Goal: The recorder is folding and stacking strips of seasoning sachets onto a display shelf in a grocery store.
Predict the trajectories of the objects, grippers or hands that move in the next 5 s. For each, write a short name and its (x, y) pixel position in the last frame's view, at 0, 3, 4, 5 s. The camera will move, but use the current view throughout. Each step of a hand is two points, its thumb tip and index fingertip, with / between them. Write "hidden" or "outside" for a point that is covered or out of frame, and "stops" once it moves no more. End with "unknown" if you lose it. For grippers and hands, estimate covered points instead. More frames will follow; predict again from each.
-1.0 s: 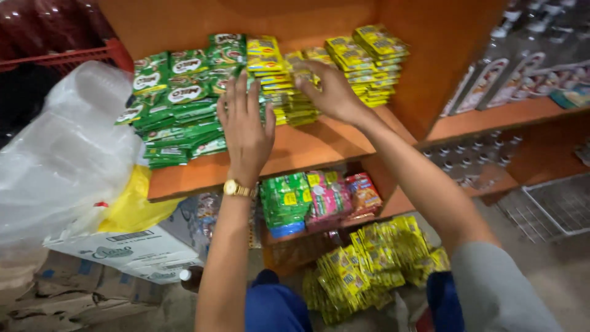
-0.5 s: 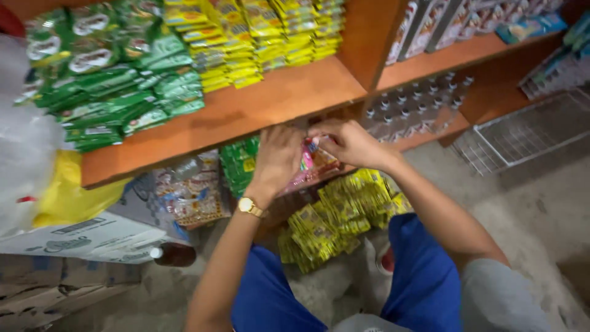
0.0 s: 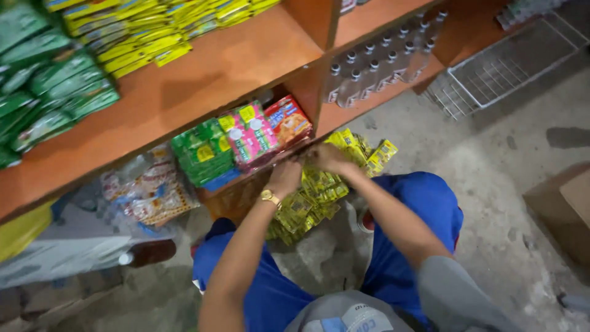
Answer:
yellow seasoning sachet strip: hidden (289, 121) (307, 125) (317, 126)
left hand: (296, 172)/(300, 162) (264, 86)/(262, 82) (297, 109)/(300, 103) (313, 119)/(313, 114)
right hand: (306, 162)/(305, 157) (421, 240)/(407, 242) (319, 84)/(315, 82) (330, 95)/(328, 77)

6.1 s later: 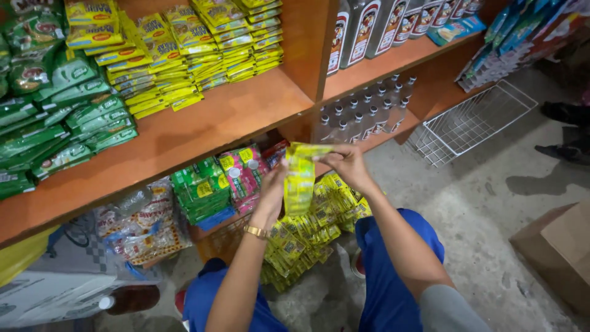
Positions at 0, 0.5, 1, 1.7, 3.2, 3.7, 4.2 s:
yellow seasoning sachet strip: (301, 177) (291, 174) (307, 163) (304, 156) (292, 185) (297, 170) (278, 163)
left hand: (289, 165)/(299, 164) (289, 170)/(287, 154) (303, 172)/(301, 161) (296, 169)/(286, 160) (292, 171)/(286, 157) (305, 183)/(300, 160) (287, 165)/(286, 155)
right hand: (319, 157)/(317, 150) (317, 159)/(305, 142) (319, 151)/(318, 142) (324, 146)/(331, 128) (305, 175)/(294, 159) (311, 161)/(306, 153) (298, 174)/(292, 159)

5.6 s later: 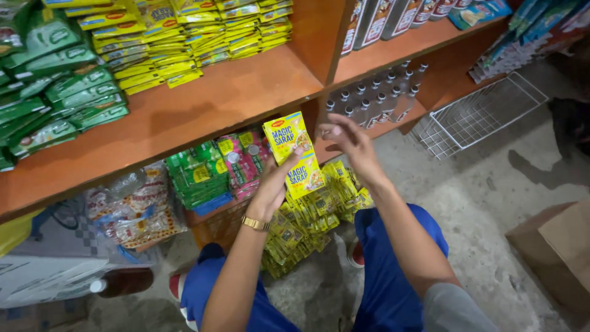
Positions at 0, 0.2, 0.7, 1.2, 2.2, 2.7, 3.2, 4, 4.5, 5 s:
yellow seasoning sachet strip: (294, 155) (308, 168) (324, 167) (337, 168) (340, 160) (313, 148) (235, 24) outside outside outside
left hand: (299, 154)/(302, 145) (309, 159)/(313, 151) (325, 170)/(327, 160) (335, 181)/(338, 167) (327, 186)/(329, 181) (309, 180)/(302, 166) (155, 75)/(130, 46) (107, 49)/outside (103, 48)/(77, 3) (139, 109)/(124, 71)
right hand: (333, 134)/(327, 120) (318, 151)/(317, 140) (331, 144)/(318, 130) (344, 140)/(333, 116) (351, 130)/(341, 107) (328, 142)/(320, 136) outside/(237, 8) outside (155, 2)/(177, 4) (215, 53)/(213, 28)

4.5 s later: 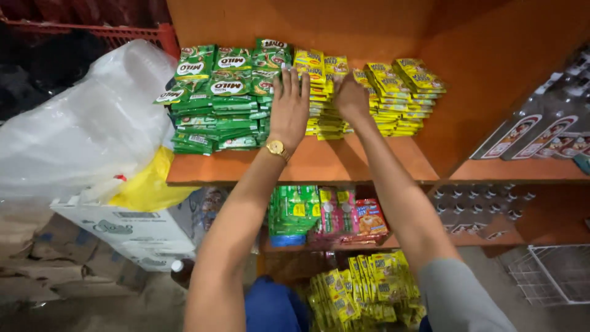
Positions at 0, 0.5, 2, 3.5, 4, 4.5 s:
yellow seasoning sachet strip: hidden hidden hidden (408, 241) (403, 239) (400, 255)
left hand: (300, 98)/(301, 70) (323, 142)/(329, 118) (363, 273)/(365, 267) (396, 251)/(395, 246) (392, 234)/(394, 229) (398, 237)/(396, 224)
right hand: (337, 76)/(347, 80) (387, 121)/(390, 105) (387, 265)/(386, 258) (423, 240)/(422, 232) (414, 253)/(411, 246) (417, 243)/(418, 241)

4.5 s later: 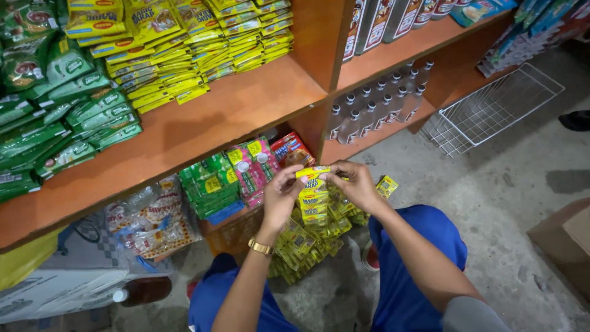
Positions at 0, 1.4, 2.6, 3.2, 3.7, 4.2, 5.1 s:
yellow seasoning sachet strip: (313, 195) (319, 181) (337, 170) (311, 184) (295, 170) (290, 169) (295, 178)
left hand: (305, 179)/(301, 166) (314, 188)/(311, 180) (324, 197)/(322, 196) (300, 177)/(306, 172) (290, 167)/(291, 161) (286, 166)/(287, 162) (297, 171)/(303, 164)
right hand: (324, 177)/(326, 174) (327, 175)/(324, 170) (354, 147)/(355, 139) (330, 182)/(318, 169) (337, 190)/(308, 176) (320, 175)/(310, 176) (306, 182)/(299, 169)

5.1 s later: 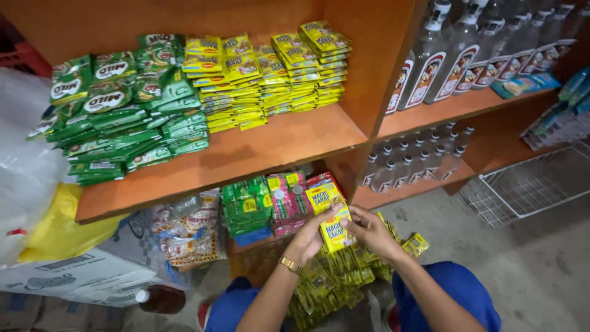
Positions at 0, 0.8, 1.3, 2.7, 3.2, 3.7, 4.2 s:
yellow seasoning sachet strip: (331, 217) (349, 244) (316, 199) (274, 45) (273, 48) (275, 59) (275, 59)
left hand: (335, 210)/(341, 205) (353, 244)/(359, 230) (325, 198)/(324, 181) (258, 81)/(257, 58) (252, 84)/(255, 62) (302, 185)/(307, 176) (327, 265)/(327, 260)
right hand: (342, 222)/(336, 209) (352, 210)/(351, 201) (328, 239)/(337, 200) (261, 45)/(267, 44) (280, 35)/(279, 27) (359, 171)/(352, 167) (347, 247)/(347, 242)

